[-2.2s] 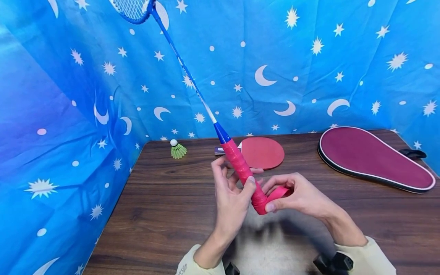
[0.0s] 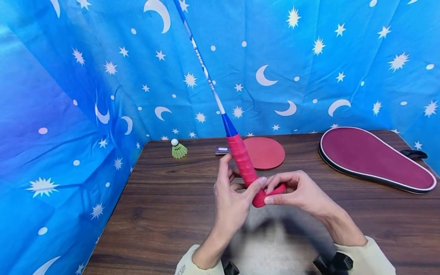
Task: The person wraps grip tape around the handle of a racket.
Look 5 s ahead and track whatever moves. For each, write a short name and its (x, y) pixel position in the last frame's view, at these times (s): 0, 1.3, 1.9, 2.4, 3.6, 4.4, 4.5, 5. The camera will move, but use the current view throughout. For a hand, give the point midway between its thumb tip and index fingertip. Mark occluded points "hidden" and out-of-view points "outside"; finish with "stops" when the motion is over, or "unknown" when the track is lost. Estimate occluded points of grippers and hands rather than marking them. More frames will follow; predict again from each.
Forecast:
blue badminton racket: (222, 109) (211, 117) (205, 120) (206, 120) (214, 119) (225, 118) stops
red grip tape: (274, 190) (267, 193) (244, 175) (243, 174) (246, 177) (248, 181) (249, 181) (246, 178)
left hand: (255, 165) (254, 169) (253, 172) (252, 171) (257, 171) (262, 177) (262, 176) (259, 173)

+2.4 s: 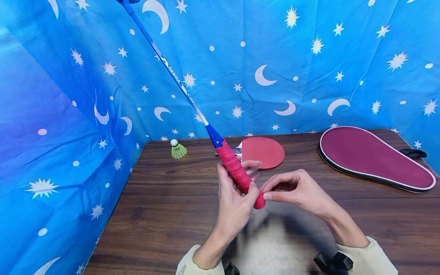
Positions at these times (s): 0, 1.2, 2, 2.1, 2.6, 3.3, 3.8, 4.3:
blue badminton racket: (204, 121) (212, 119) (224, 118) (225, 118) (222, 117) (217, 122) (207, 152) (227, 174)
red grip tape: (242, 174) (245, 177) (247, 181) (248, 182) (245, 178) (244, 175) (254, 188) (284, 194)
left hand: (251, 171) (255, 171) (261, 177) (261, 176) (258, 173) (257, 168) (198, 135) (206, 163)
right hand: (268, 193) (269, 195) (271, 202) (270, 202) (268, 202) (260, 199) (275, 204) (305, 201)

